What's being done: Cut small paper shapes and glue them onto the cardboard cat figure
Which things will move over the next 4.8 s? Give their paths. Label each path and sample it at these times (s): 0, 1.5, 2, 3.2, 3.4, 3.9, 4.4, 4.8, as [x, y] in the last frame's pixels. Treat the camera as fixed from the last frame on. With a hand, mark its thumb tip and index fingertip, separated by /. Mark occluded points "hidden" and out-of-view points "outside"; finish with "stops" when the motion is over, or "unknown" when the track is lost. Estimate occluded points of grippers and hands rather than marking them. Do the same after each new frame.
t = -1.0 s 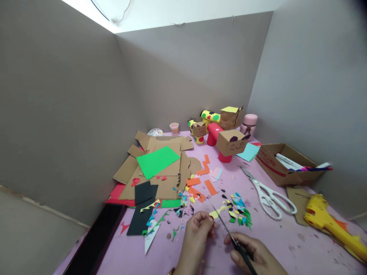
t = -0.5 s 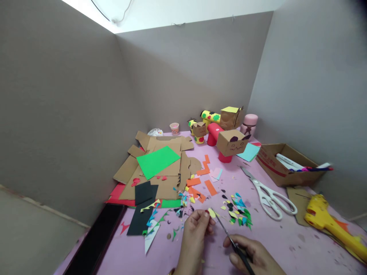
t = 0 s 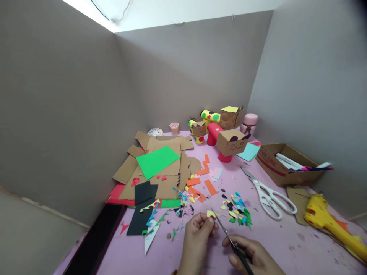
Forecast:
black-handled scissors: [233, 245] [234, 245] [235, 245] [235, 246] [236, 247] [239, 236] [248, 230] [250, 232]
small yellow paper piece: [211, 214] [213, 216] [213, 215] [213, 216] [213, 217] [219, 220] [236, 238] [234, 236]
left hand: [216, 215]/[215, 226] [218, 217]/[216, 228] [216, 216]/[214, 224] [213, 217]/[213, 222] [212, 217]/[212, 222] [218, 222]/[218, 224] [228, 241]/[239, 236] [238, 236]/[235, 244]
right hand: [228, 257]/[223, 252] [228, 258]/[225, 253] [230, 258]/[225, 254] [229, 262]/[228, 258] [228, 263]/[228, 258] [231, 240]/[226, 236] [235, 234]/[235, 222] [234, 237]/[236, 224]

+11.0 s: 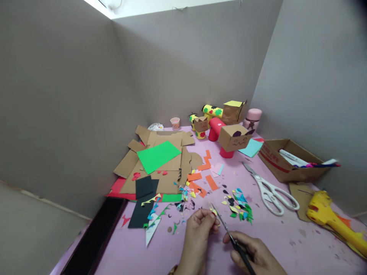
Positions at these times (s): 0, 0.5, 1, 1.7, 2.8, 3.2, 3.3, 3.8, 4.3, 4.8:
left hand: [216, 213]/[216, 220] [214, 209]/[214, 218] [215, 210]/[214, 217] [217, 216]/[216, 221] [217, 215]/[216, 220] [221, 216]/[217, 221] [220, 216]/[216, 221] [220, 218]/[216, 224] stops
right hand: [228, 252]/[221, 249] [229, 255]/[222, 250] [229, 255]/[222, 250] [226, 256]/[219, 246] [226, 256]/[219, 236] [229, 257]/[221, 230] stops

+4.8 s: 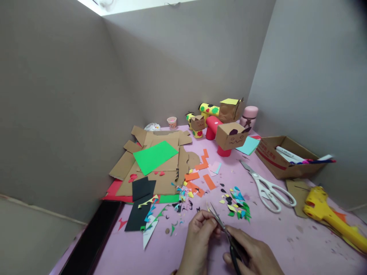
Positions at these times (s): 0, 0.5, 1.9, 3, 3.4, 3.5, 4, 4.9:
black-handled scissors: [231, 240] [230, 240] [232, 239] [242, 228] [250, 227] [250, 228] [249, 227] [251, 223]
small yellow paper piece: [215, 218] [216, 218] [213, 215] [218, 217] [232, 231] [233, 232] [234, 233] [237, 235]
left hand: [217, 219]/[214, 223] [218, 218]/[214, 223] [217, 212]/[216, 221] [220, 216]/[219, 221] [235, 230]/[235, 238] [234, 230]/[235, 238] [232, 229]/[233, 227] [233, 234]/[239, 239]
right hand: [228, 255]/[220, 230] [229, 254]/[221, 230] [228, 248]/[222, 233] [232, 235]/[229, 221] [233, 237]/[235, 219] [233, 238]/[236, 219] [233, 238]/[236, 219] [240, 229]/[237, 216]

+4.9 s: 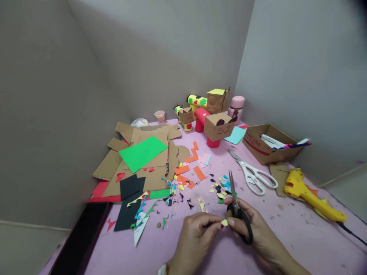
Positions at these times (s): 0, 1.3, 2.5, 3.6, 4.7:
black-handled scissors: [236, 209] [236, 211] [237, 211] [236, 212] [242, 204]
small yellow paper piece: [224, 222] [224, 220] [224, 220] [225, 220] [190, 245]
left hand: [221, 222]/[227, 225] [222, 222]/[228, 226] [220, 222]/[227, 225] [220, 223]/[228, 227] [189, 186]/[197, 187]
right hand: [226, 216]/[224, 204] [224, 218]/[223, 204] [225, 218]/[224, 204] [224, 220]/[223, 204] [228, 210]/[228, 197]

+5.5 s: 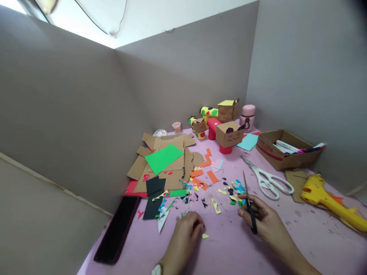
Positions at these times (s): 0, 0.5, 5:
black-handled scissors: [249, 205] [279, 193] hidden
small yellow paper piece: [205, 236] [218, 219] hidden
left hand: [201, 227]/[205, 232] [213, 219]/[217, 224] unknown
right hand: [236, 209]/[238, 196] [260, 190]/[263, 182] [239, 124]/[239, 122]

